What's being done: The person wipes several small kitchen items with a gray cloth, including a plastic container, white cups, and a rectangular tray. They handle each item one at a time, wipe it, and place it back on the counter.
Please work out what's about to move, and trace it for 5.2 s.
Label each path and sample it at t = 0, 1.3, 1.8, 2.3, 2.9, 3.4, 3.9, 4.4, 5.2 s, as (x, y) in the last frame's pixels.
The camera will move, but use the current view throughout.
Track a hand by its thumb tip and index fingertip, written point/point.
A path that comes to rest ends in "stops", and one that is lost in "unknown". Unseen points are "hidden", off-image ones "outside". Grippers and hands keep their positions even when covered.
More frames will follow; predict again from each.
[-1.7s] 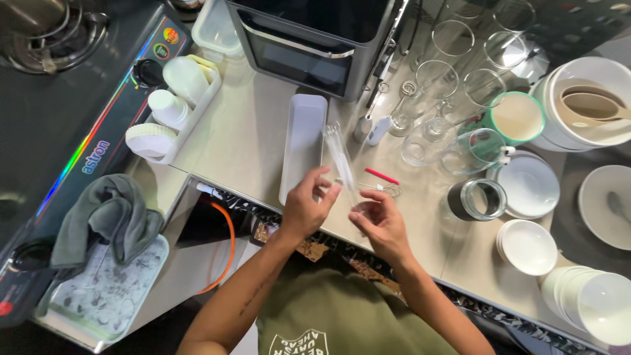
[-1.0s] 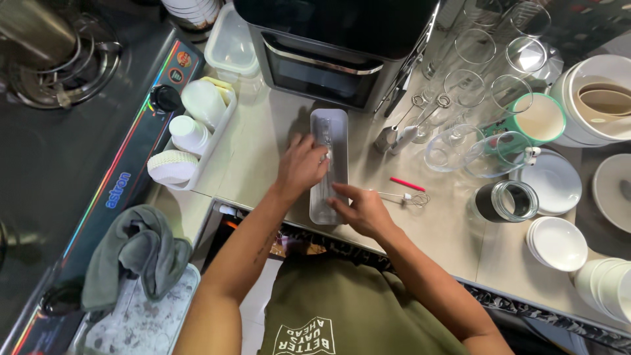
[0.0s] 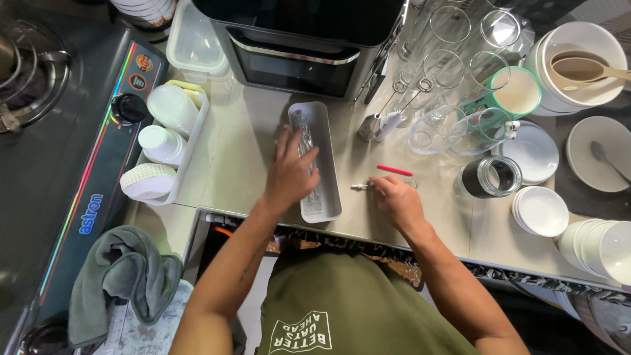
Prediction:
bundle of clear plastic utensils: (310, 163) (310, 163) (310, 163) (310, 163) (310, 163) (310, 163) (310, 163) (311, 196) (323, 187)
metal whisk attachment: (380, 185) (322, 173) hidden hidden hidden hidden hidden hidden hidden
steel milk frother: (371, 125) (371, 125) (371, 125) (375, 119) (347, 131) (333, 155) (342, 171) (331, 145) (332, 137)
left hand: (316, 170)/(317, 150) (322, 120)/(323, 117) (336, 115)/(336, 112) (385, 117)/(383, 111) (356, 130)/(362, 120) (330, 135)/(336, 124) (325, 117)/(318, 114) (317, 143)/(309, 138) (333, 130)/(326, 116)
right hand: (376, 189)/(371, 179) (335, 194)/(325, 177) (343, 184)/(342, 168) (375, 168)/(377, 157) (380, 155)/(395, 124) (365, 169)/(365, 163) (368, 192)/(368, 190) (346, 182)/(345, 179) (341, 198)/(335, 193)

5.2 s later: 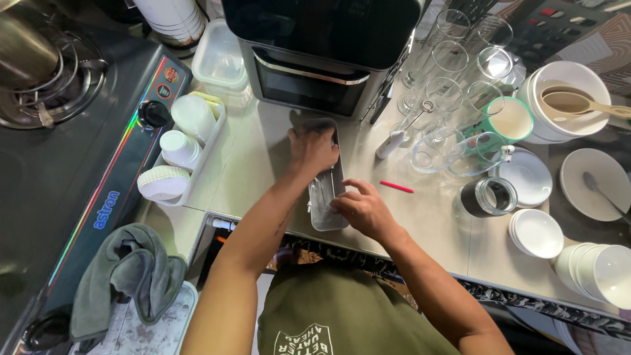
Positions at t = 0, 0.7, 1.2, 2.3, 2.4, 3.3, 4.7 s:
gray rectangular utensil tray: (324, 177) (328, 175) (328, 175) (328, 172) (328, 172) (336, 171) (336, 167)
steel milk frother: (333, 153) (336, 147) (332, 142) (323, 145) (323, 145) (339, 156) (338, 146)
left hand: (335, 146)/(329, 133) (334, 162)/(327, 128) (334, 153)/(328, 122) (320, 164)/(315, 156) (320, 166)/(315, 157) (329, 143)/(326, 137) (404, 149)/(402, 125)
right hand: (340, 209)/(335, 204) (340, 218)/(333, 211) (341, 217)/(335, 212) (324, 213)/(319, 204) (322, 212)/(320, 206) (358, 209)/(361, 200) (419, 115)/(444, 89)

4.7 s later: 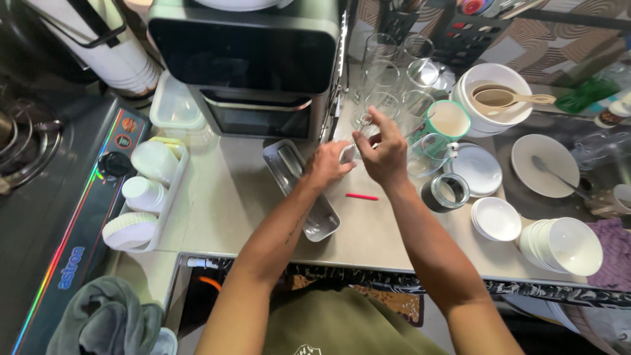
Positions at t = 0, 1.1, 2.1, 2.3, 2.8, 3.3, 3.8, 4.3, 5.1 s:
gray rectangular utensil tray: (299, 187) (299, 187) (299, 187) (297, 195) (289, 192) (307, 180) (370, 234) (406, 249) (412, 242)
steel milk frother: (291, 162) (291, 162) (291, 162) (291, 162) (281, 177) (300, 171) (356, 222) (387, 235) hidden
white milk frother: (349, 153) (284, 181) (272, 177) (272, 177) (269, 180) (290, 180) (351, 234) (391, 251) hidden
small red stick: (362, 197) (362, 197) (352, 205) (331, 202) (287, 220) (323, 210) (388, 258) hidden hidden
left hand: (357, 164)/(351, 143) (279, 175)/(287, 175) (292, 217)/(279, 195) (299, 225)/(279, 208) (294, 237)/(287, 226) (298, 228)/(292, 214) (346, 231)/(339, 208) (379, 244)/(374, 224) (162, 259)/(132, 249)
right hand: (356, 133)/(371, 107) (313, 235)/(312, 224) (355, 211)/(355, 199) (336, 213)/(339, 202) (299, 223)/(295, 214) (320, 221)/(316, 189) (390, 269)/(384, 225) (400, 271)/(405, 232) (196, 260)/(187, 232)

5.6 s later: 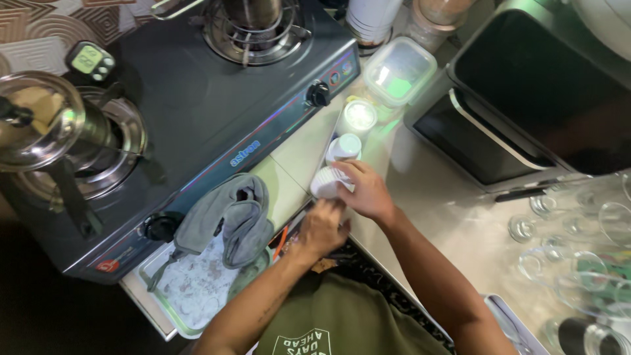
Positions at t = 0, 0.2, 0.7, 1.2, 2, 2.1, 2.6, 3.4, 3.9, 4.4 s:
white rectangular tray: (340, 160) (359, 168) (370, 173) stops
stack of white fluted paper liners: (330, 182) (354, 196) (431, 209) (451, 229) (459, 256) (464, 262) (515, 310) (507, 260) (506, 266) (506, 266)
stack of white cups: (345, 151) (362, 164) (374, 167) (374, 167) (374, 167) (374, 167) (374, 167) (374, 167) (370, 168) (369, 170)
stack of translucent plastic cups: (358, 118) (372, 132) (382, 131) stops
left hand: (349, 221)/(344, 202) (371, 243)/(370, 216) (421, 222)/(419, 208) (459, 216)/(472, 207) (486, 259)/(474, 223) (497, 271)/(490, 234) (518, 341)/(573, 300) (497, 268)/(520, 238) (386, 197)/(396, 160) (373, 194)/(393, 167)
right hand: (339, 185)/(334, 165) (366, 195)/(358, 182) (454, 218)/(468, 210) (447, 268)/(506, 232) (444, 288)/(492, 237) (446, 289)/(498, 238) (529, 326)/(540, 302) (537, 268)/(548, 257) (439, 229)/(444, 211) (415, 224)/(416, 208)

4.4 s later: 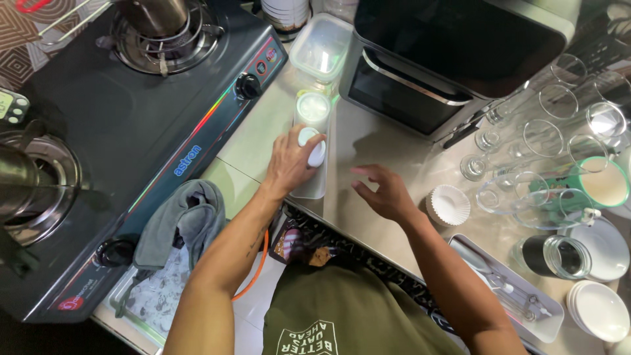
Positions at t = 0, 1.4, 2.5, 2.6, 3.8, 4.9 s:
stack of white cups: (312, 147) (378, 185) (325, 183) (330, 184) (392, 205) (374, 227)
gray cloth: (182, 222) (182, 222) (213, 220) (223, 212) (382, 237) (358, 252)
left hand: (314, 167)/(323, 136) (374, 213)/(378, 168) (189, 214)/(179, 214) (184, 215)/(182, 214) (429, 245)/(375, 166) (386, 264)/(365, 180)
right hand: (355, 185)/(354, 170) (397, 223)/(407, 151) (335, 191)/(304, 170) (346, 188)/(306, 172) (457, 243)/(420, 198) (387, 275)/(407, 240)

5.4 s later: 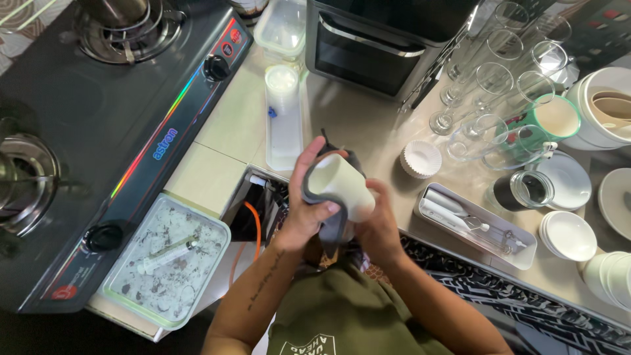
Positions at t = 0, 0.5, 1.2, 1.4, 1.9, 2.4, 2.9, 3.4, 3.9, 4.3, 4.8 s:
stack of white cups: (341, 186) (344, 195) (352, 197) (350, 186) (352, 180) (386, 166) (413, 133) (408, 122) (401, 114) stops
gray cloth: (332, 217) (332, 224) (341, 222) (344, 214) (343, 209) (346, 180) (361, 186) (357, 181) (333, 170) (330, 164) (327, 158)
small blue plastic piece: (272, 112) (272, 112) (272, 112) (272, 112) (272, 112) (272, 112) (272, 112) (272, 112) (272, 112) (294, 119) (327, 130)
left hand: (335, 207)/(320, 138) (342, 218)/(331, 147) (352, 225)/(355, 163) (322, 176)/(332, 150) (314, 170)/(335, 150) (318, 162)/(347, 156) (336, 175)/(346, 170) (328, 171)/(338, 161) (320, 139)/(323, 133) (272, 115)/(273, 110) (319, 122)/(319, 113)
right hand: (351, 207)/(361, 176) (375, 200)/(349, 183) (361, 211)/(370, 172) (345, 206)/(360, 172) (351, 203)/(372, 164) (382, 183)/(416, 157) (391, 148)/(429, 114) (396, 140)/(419, 101) (349, 151)/(348, 129) (343, 144)/(350, 116) (344, 153)/(350, 122)

